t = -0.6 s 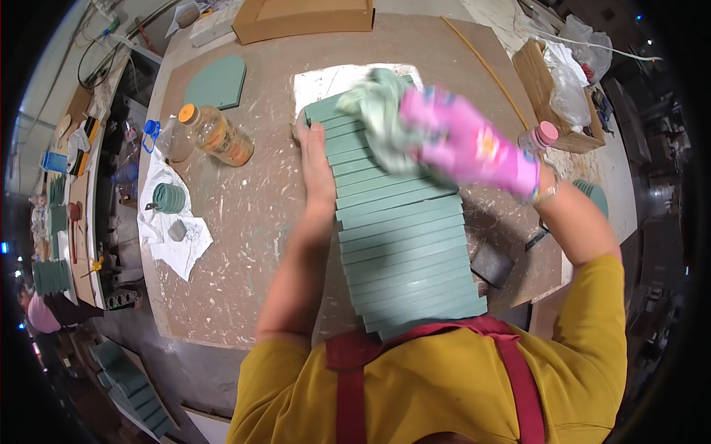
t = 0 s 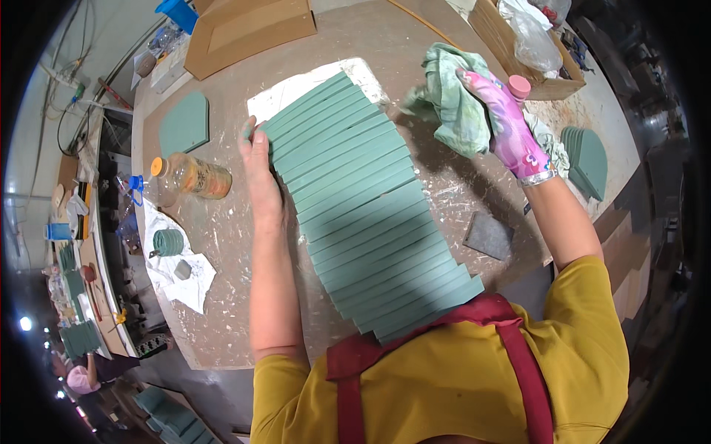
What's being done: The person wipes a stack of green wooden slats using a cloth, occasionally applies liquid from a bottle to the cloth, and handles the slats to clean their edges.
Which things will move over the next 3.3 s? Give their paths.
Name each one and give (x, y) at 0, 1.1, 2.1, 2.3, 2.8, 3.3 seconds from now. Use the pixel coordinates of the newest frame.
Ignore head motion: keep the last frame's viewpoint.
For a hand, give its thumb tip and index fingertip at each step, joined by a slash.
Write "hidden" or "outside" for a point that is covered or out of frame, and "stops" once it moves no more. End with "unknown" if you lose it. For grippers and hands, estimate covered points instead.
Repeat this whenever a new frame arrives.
green-stained wiping cloth: (450, 98) (456, 71) (494, 73) (475, 84) (454, 101) (430, 98)
left hand: (260, 129)/(257, 117) (382, 27)/(378, 31) (457, 74)/(440, 41) (452, 56)/(443, 51) (445, 6)/(444, 12) (390, 5)/(399, 13)
right hand: (464, 67)/(443, 59) (513, 70)/(494, 53) (541, 53)/(519, 30) (542, 64)/(526, 44) (475, 97)/(464, 73) (462, 86)/(465, 56)

